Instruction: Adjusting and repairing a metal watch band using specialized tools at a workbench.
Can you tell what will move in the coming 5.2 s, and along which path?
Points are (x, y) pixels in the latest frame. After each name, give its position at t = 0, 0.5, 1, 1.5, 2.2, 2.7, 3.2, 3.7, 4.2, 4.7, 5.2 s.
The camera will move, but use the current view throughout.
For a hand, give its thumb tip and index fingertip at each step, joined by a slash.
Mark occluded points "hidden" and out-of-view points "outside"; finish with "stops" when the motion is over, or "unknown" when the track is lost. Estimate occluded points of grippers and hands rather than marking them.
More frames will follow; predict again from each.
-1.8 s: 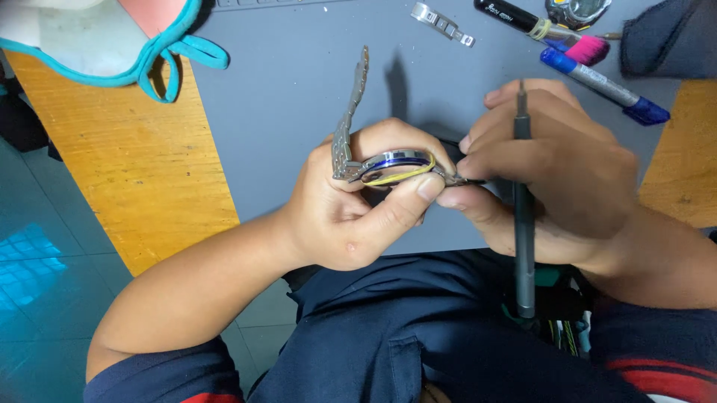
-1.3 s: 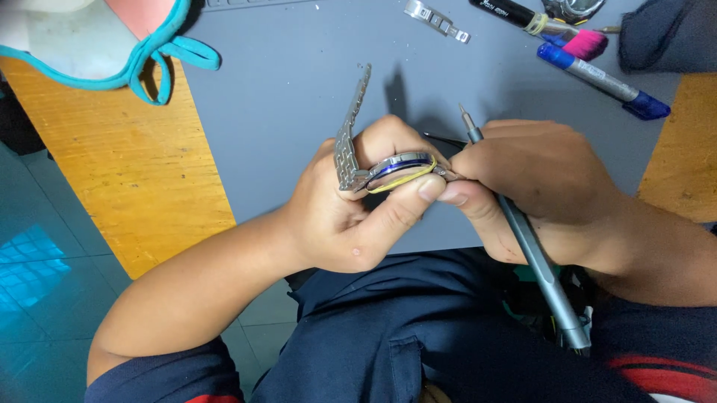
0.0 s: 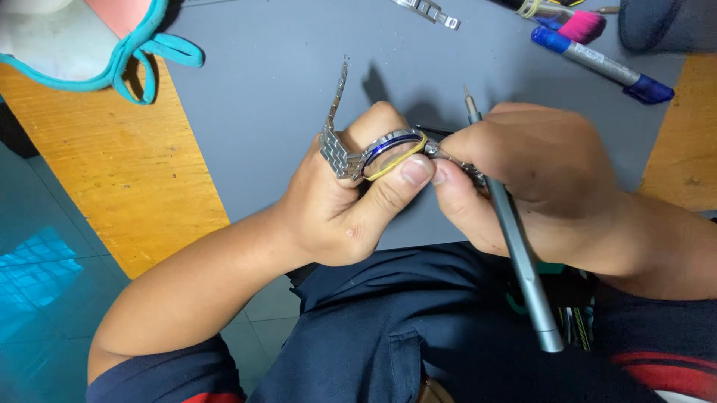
steel watch with metal band and blue rim: (393, 153) (392, 157) (394, 154) (385, 170) (368, 173) (367, 172) (370, 171) (366, 161) (366, 182) (355, 180) (359, 188)
gray precision screwdriver: (512, 227) (510, 210) (512, 206) (550, 208) (553, 257) (545, 252) (544, 253) (527, 247) (543, 254) (532, 221) (578, 238)
left hand: (425, 169)/(423, 169) (425, 168)/(426, 161) (430, 173)/(425, 154) (424, 170)/(420, 159) (409, 176)/(411, 158) (409, 176)/(412, 162) (409, 175)/(413, 163) (404, 167)/(411, 155) (408, 188)/(408, 178) (397, 184)/(406, 170) (404, 195)/(412, 187)
right hand: (439, 166)/(451, 168) (438, 167)/(450, 164) (436, 161)/(455, 161) (471, 188)/(466, 111) (455, 230)/(465, 210) (445, 218)/(477, 201) (444, 218)/(475, 201) (434, 196)/(450, 194) (447, 227)/(464, 213) (501, 277)/(456, 144) (484, 261)/(493, 204)

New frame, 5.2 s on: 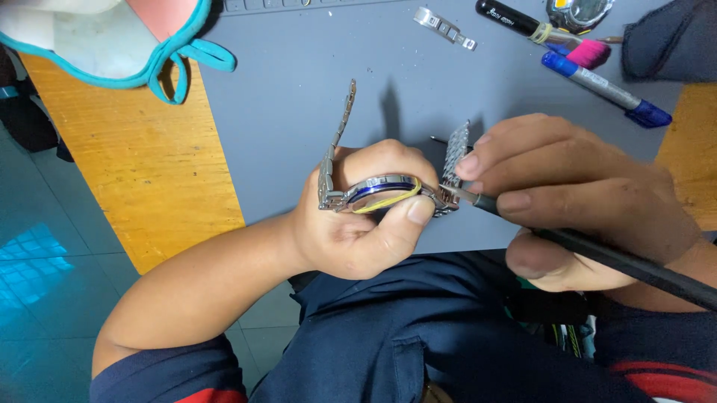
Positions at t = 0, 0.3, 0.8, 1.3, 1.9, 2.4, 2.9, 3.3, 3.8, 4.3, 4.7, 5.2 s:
gray precision screwdriver: (588, 247) (578, 254) (572, 255) (569, 255) (560, 276) (570, 278) (573, 274) (569, 277) (569, 273) (578, 272) (581, 270) (572, 277)
left hand: (424, 201)/(433, 194) (424, 205)/(432, 196) (420, 199)/(430, 194) (421, 195)/(430, 188) (420, 198)/(433, 190) (419, 207)/(432, 201) (420, 207)/(429, 202) (418, 204)/(432, 196) (420, 201)/(434, 196) (428, 198)/(442, 189) (430, 202)/(448, 190) (420, 203)/(435, 199)
right hand: (497, 266)/(509, 212) (492, 260)/(504, 221) (482, 254)/(498, 220) (481, 253)/(495, 221) (473, 247)/(472, 228) (477, 264)/(488, 236) (484, 266)/(492, 234) (480, 269)/(488, 236) (477, 255)/(487, 232) (475, 243)/(482, 220) (480, 241)/(487, 217) (489, 246)/(493, 228)

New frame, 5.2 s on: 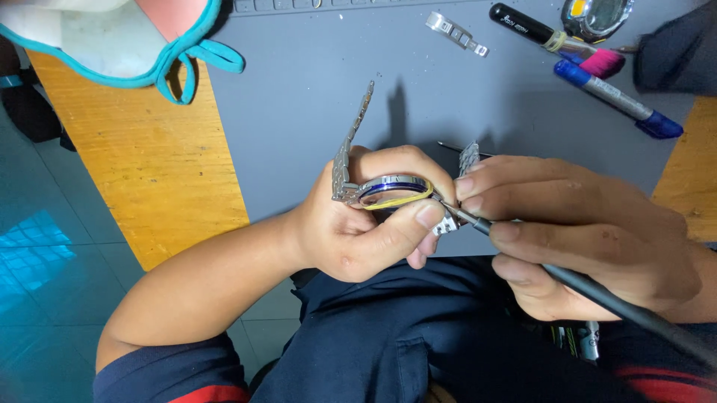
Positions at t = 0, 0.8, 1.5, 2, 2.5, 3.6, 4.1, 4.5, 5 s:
steel watch with metal band and blue rim: (394, 191) (396, 188) (395, 183) (393, 181) (413, 186) (445, 168) (418, 184) (408, 174) (416, 180)
gray precision screwdriver: (583, 285) (572, 291) (576, 231) (515, 220) (520, 214) (555, 205) (508, 211) (508, 202) (493, 203)
left hand: (432, 208)/(446, 204) (434, 204)/(451, 200) (430, 201)/(448, 198) (435, 191)/(448, 186) (453, 199)/(432, 196) (448, 265)/(383, 236) (436, 199)/(398, 202) (434, 184)/(383, 193) (435, 205)/(399, 180)
right hand: (498, 252)/(504, 235) (486, 257)/(490, 237) (488, 262)/(492, 202) (435, 216)/(461, 195) (448, 193)/(464, 174) (474, 175)/(488, 172) (446, 184)/(454, 178) (448, 176)/(443, 157) (436, 186)/(440, 179)

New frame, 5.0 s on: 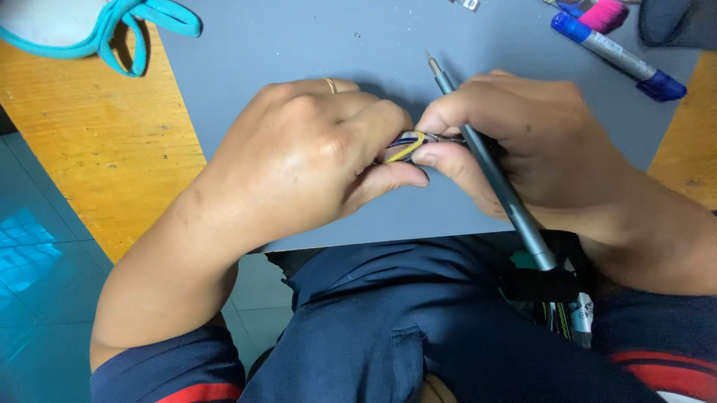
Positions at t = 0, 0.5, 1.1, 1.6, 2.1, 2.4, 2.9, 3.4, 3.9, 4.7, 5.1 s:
steel watch with metal band and blue rim: (403, 147) (447, 119) (414, 119) (399, 115) (393, 115) (393, 121) (396, 134) (395, 126) (409, 128) (401, 142) (404, 134)
gray precision screwdriver: (490, 168) (573, 147) (536, 167) (516, 154) (503, 137) (502, 141) (505, 157) (500, 148) (508, 141) (498, 156) (505, 158)
left hand: (426, 173)/(384, 146) (457, 244)/(442, 125) (436, 139)/(457, 85) (433, 132)/(434, 74) (434, 128)/(427, 78) (436, 129)/(429, 83) (433, 143)/(431, 97) (435, 143)/(434, 86) (424, 145)/(457, 67) (434, 149)/(452, 109) (437, 143)/(452, 96)
right hand: (426, 153)/(430, 144) (474, 123)/(492, 100) (463, 120)/(460, 112) (451, 122)/(467, 102) (441, 128)/(460, 104) (445, 131)/(462, 112) (443, 150)/(462, 127) (454, 140)/(459, 124) (458, 138)/(470, 118) (448, 140)/(460, 133) (452, 149)/(468, 133)

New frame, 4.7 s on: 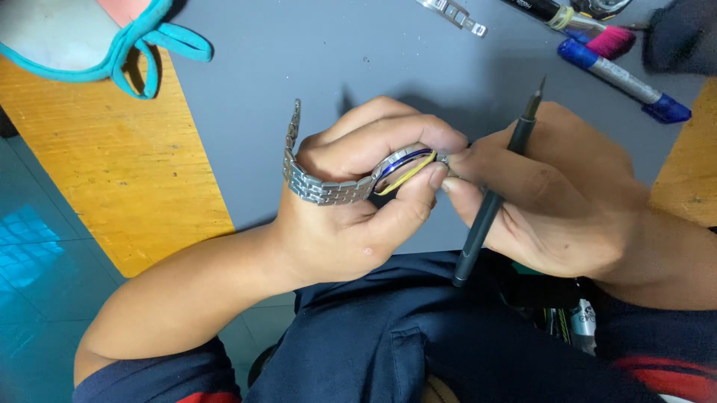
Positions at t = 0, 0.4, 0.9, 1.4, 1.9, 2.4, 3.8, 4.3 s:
steel watch with metal band and blue rim: (403, 169) (406, 161) (404, 148) (395, 169) (390, 176) (391, 179) (395, 180) (392, 191)
gray precision screwdriver: (497, 185) (503, 186) (494, 176) (607, 199) (595, 251) (577, 264) (577, 267) (570, 278)
left hand: (435, 179)/(454, 142) (439, 173)/(454, 130) (442, 160)/(447, 141) (442, 181)/(448, 169) (435, 187)/(446, 172) (434, 191)/(446, 170) (437, 188)/(448, 170) (436, 202)/(446, 188)
right hand: (449, 165)/(461, 162) (453, 173)/(469, 162) (446, 162)/(455, 152) (519, 214)/(535, 143) (511, 235)/(526, 206) (500, 272)/(518, 222) (481, 238)/(507, 209) (483, 261)/(515, 229)

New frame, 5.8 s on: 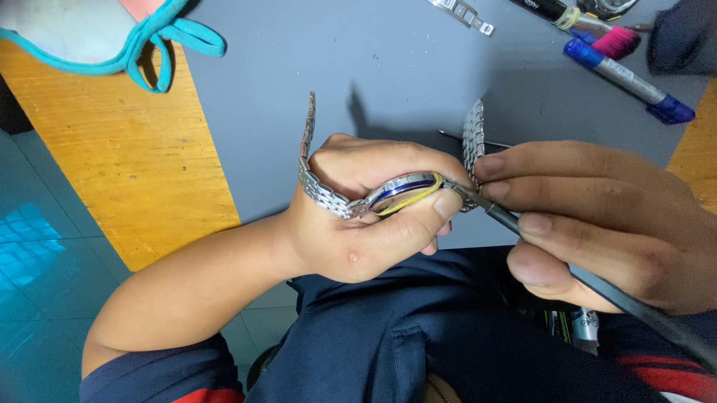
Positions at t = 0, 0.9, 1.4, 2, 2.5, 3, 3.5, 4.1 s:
steel watch with metal band and blue rim: (404, 193) (405, 182) (411, 183) (376, 133) (401, 139) (406, 146) (416, 95) (408, 96)
gray precision screwdriver: (588, 278) (575, 302) (593, 287) (503, 145) stops
left hand: (448, 202)/(461, 200) (449, 198)/(464, 179) (456, 199)/(468, 189) (429, 147)/(454, 135) (418, 134)/(443, 159) (425, 153)/(430, 166) (413, 128)/(419, 61) (425, 145)/(417, 76)
right hand: (502, 261)/(542, 232) (479, 255)/(524, 231) (507, 260)/(525, 230) (530, 103)/(509, 46) (444, 154)/(460, 134) (445, 160)/(456, 126) (459, 127)/(476, 77) (438, 144)/(467, 95)

